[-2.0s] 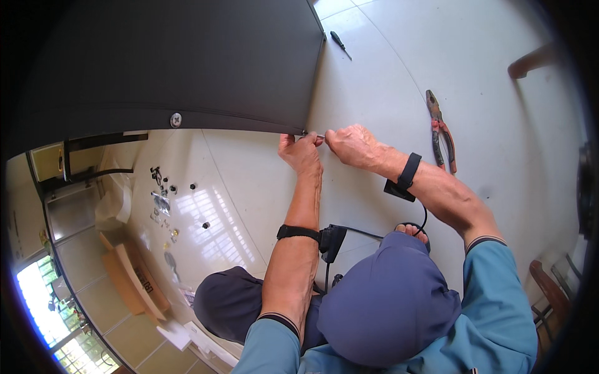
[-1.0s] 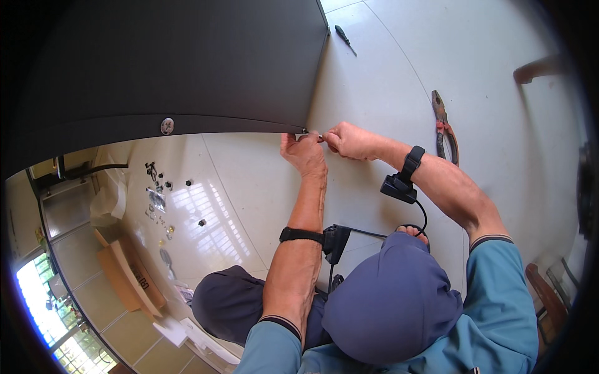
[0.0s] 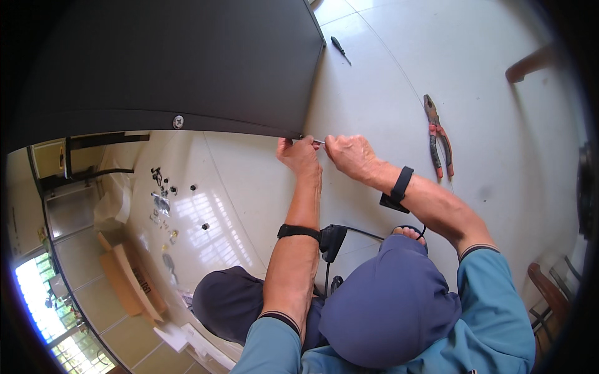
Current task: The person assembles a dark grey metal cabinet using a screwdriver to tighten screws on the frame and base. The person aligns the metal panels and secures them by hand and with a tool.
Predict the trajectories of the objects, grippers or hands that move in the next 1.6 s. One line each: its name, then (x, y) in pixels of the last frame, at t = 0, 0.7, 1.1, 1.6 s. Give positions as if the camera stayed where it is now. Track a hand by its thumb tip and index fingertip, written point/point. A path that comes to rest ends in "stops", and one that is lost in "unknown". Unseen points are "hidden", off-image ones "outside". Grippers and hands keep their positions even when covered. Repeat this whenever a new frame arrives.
right hand: (330, 149)/(336, 147) (333, 151)/(334, 147) (323, 148)/(330, 156) (322, 145)/(330, 160)

